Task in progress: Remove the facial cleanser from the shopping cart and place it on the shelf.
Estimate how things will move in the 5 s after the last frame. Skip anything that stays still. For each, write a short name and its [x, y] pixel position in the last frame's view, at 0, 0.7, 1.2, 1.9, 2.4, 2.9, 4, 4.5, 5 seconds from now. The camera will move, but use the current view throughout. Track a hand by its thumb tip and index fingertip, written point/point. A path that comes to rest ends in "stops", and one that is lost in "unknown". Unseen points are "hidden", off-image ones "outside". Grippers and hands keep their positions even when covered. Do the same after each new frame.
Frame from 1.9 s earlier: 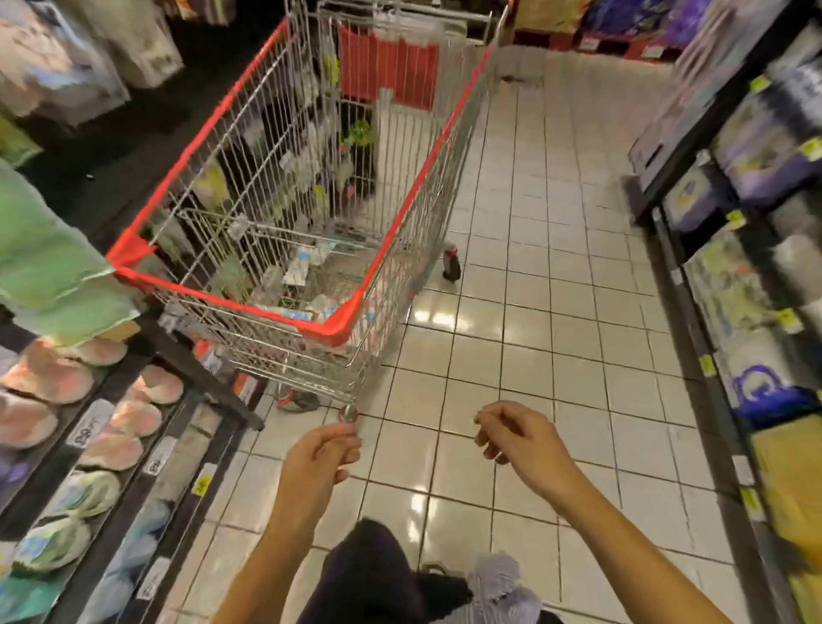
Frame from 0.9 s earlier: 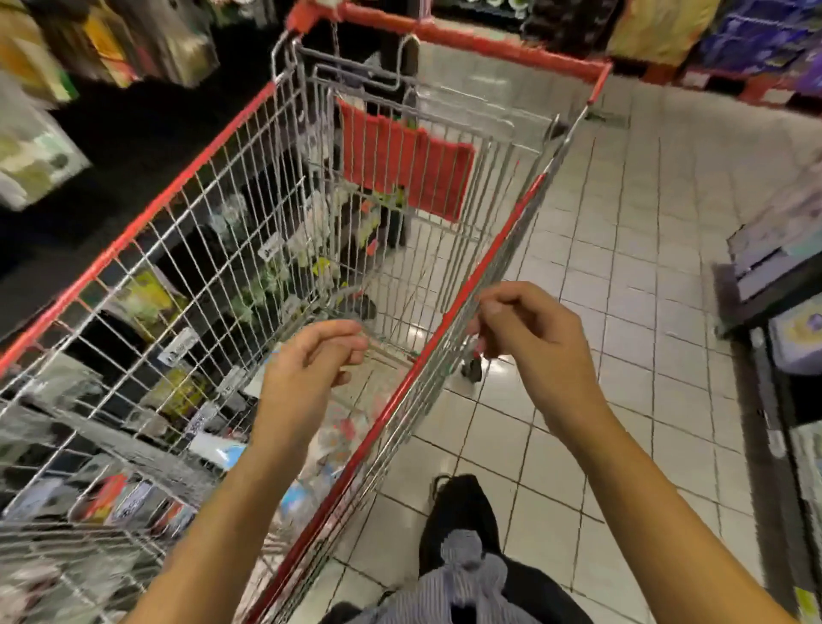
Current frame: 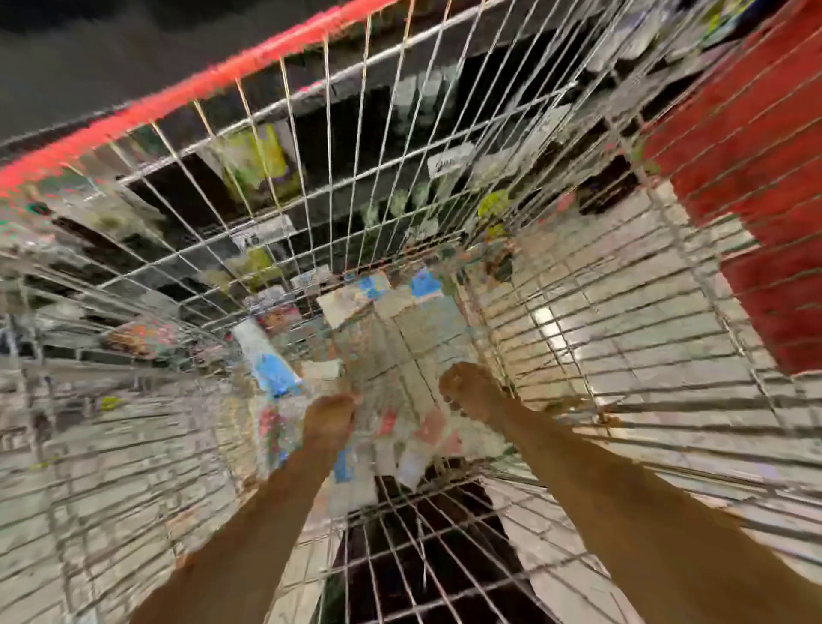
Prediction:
white cleanser tube with pink label: [385, 437] [401, 433] [388, 417] [311, 371] outside hidden hidden hidden hidden
white cleanser tube with pink label: [421, 448] [421, 448] [438, 426] [451, 362] outside hidden hidden hidden hidden
left hand: [355, 401]/[355, 407] [394, 401]/[371, 419] [386, 398]/[382, 396] [297, 352]/[314, 337] outside/[42, 489] unknown
right hand: [447, 386]/[445, 387] [419, 439]/[451, 424] [437, 425]/[447, 409] [431, 342]/[415, 326] outside/[227, 449] unknown

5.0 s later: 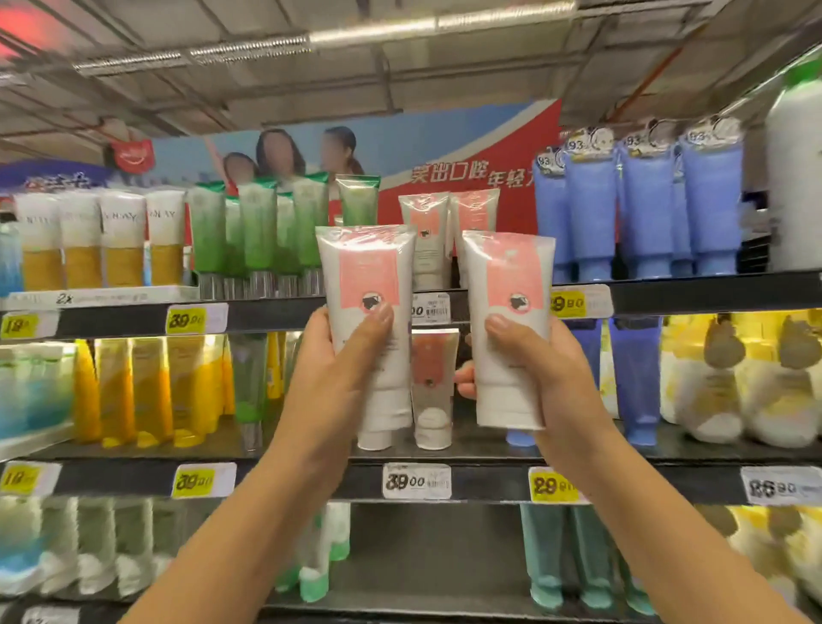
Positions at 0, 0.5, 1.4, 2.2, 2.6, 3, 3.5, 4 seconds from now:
white cleanser tube with pink label: [370, 328] [412, 217] [426, 231] [424, 230] [414, 244] hidden hidden hidden
white cleanser tube with pink label: [509, 329] [506, 201] [488, 226] [478, 226] [468, 242] hidden hidden hidden
left hand: [390, 316]/[378, 299] [430, 208]/[412, 199] [447, 250]/[424, 240] [431, 255]/[409, 224] [419, 421]/[435, 421] outside unknown
right hand: [484, 328]/[477, 311] [485, 202]/[499, 186] [477, 250]/[489, 219] [487, 246]/[509, 221] [625, 406]/[618, 400] outside unknown

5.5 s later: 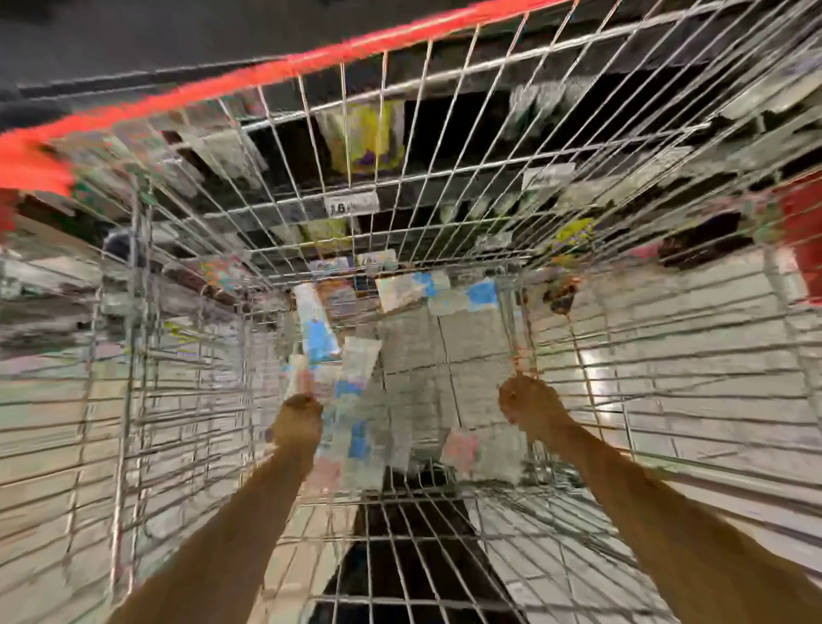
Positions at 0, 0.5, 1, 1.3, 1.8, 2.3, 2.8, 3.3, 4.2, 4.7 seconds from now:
white cleanser tube with pink label: [299, 381] [299, 385] [299, 387] [302, 384] [373, 367] [380, 364] [333, 389] [247, 430] hidden hidden
white cleanser tube with pink label: [483, 453] [474, 452] [466, 467] [464, 456] [480, 342] [499, 292] [429, 339] [346, 437] hidden hidden
left hand: [315, 408]/[318, 405] [308, 420]/[288, 409] [302, 424]/[295, 406] [298, 419]/[295, 407] [349, 375]/[352, 360] [290, 317]/[326, 322] [370, 342]/[329, 295] [180, 394]/[246, 379] unknown
right hand: [503, 396]/[499, 401] [488, 474]/[493, 451] [482, 475]/[483, 447] [471, 470]/[482, 456] [476, 354]/[478, 355] [510, 289]/[459, 291] [434, 336]/[390, 321] [362, 470]/[345, 367] unknown

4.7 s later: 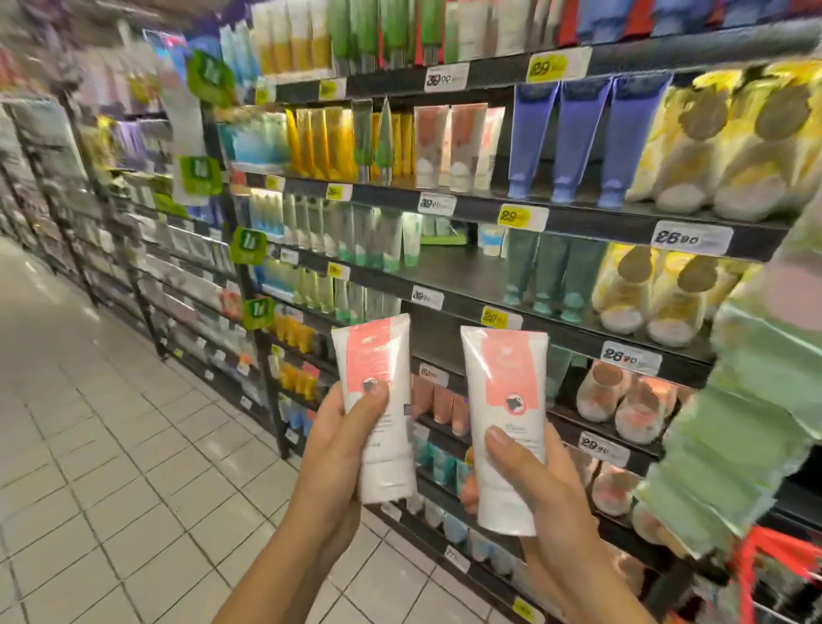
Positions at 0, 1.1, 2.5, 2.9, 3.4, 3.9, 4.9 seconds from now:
white cleanser tube with pink label: [378, 408] [391, 168] [425, 152] [429, 150] [431, 150] [437, 151] [415, 139]
white cleanser tube with pink label: [506, 428] [412, 162] [442, 144] [448, 144] [446, 143] [454, 145] [441, 140]
left hand: [387, 393]/[392, 377] [397, 157]/[398, 147] [435, 159]/[425, 135] [440, 159]/[428, 134] [438, 176]/[425, 150] [443, 175]/[428, 157] [415, 171]/[415, 162]
right hand: [479, 448]/[479, 416] [418, 171]/[433, 167] [438, 165]/[471, 142] [443, 164]/[472, 146] [445, 174]/[472, 155] [454, 175]/[480, 161] [461, 181]/[462, 174]

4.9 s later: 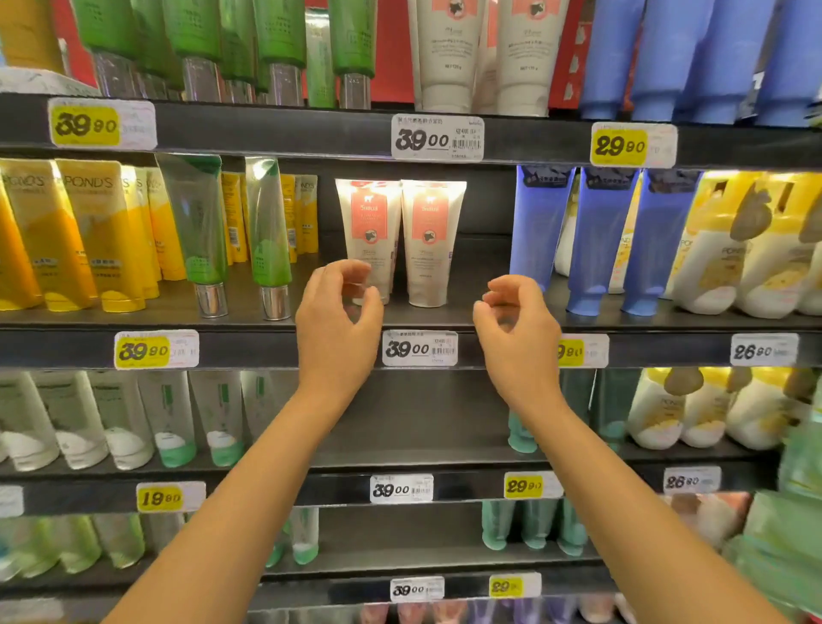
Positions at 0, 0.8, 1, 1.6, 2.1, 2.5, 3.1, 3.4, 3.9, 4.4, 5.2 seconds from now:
left hand: [381, 299]/[377, 281] outside outside outside outside outside outside outside outside outside outside
right hand: [489, 312]/[491, 302] outside unknown

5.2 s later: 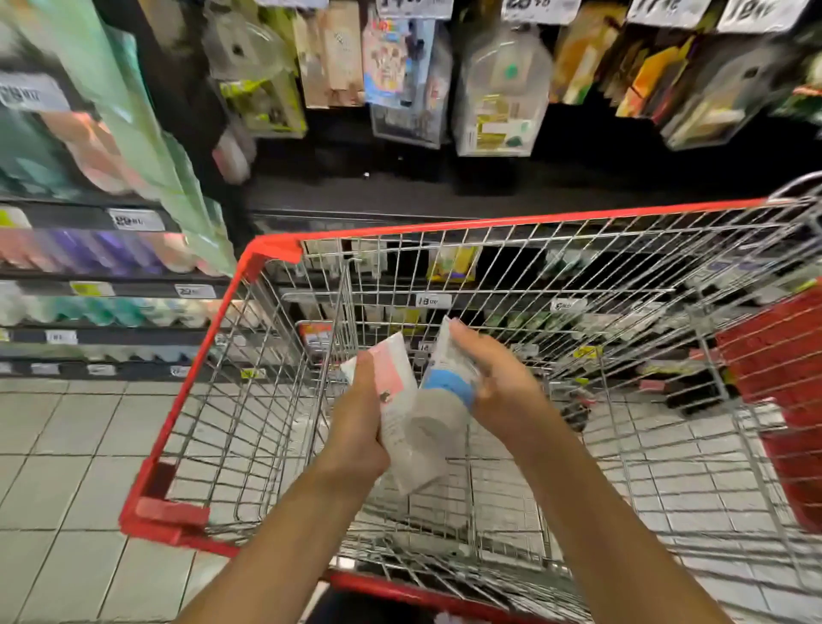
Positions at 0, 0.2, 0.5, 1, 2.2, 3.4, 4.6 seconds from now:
white cleanser tube with pink label: [396, 414] [383, 422] [387, 432] [390, 422] [83, 600] outside outside
white cleanser tube with blue label: [448, 382] [422, 401] [442, 422] [480, 410] [222, 485] outside outside
left hand: [369, 348]/[405, 373] [356, 358]/[393, 378] [368, 366]/[400, 391] [400, 393]/[405, 387] outside/[46, 540] outside outside
right hand: [444, 333]/[461, 332] [422, 359]/[429, 354] [423, 382]/[439, 372] [452, 379]/[466, 345] [170, 492]/[164, 464] outside outside

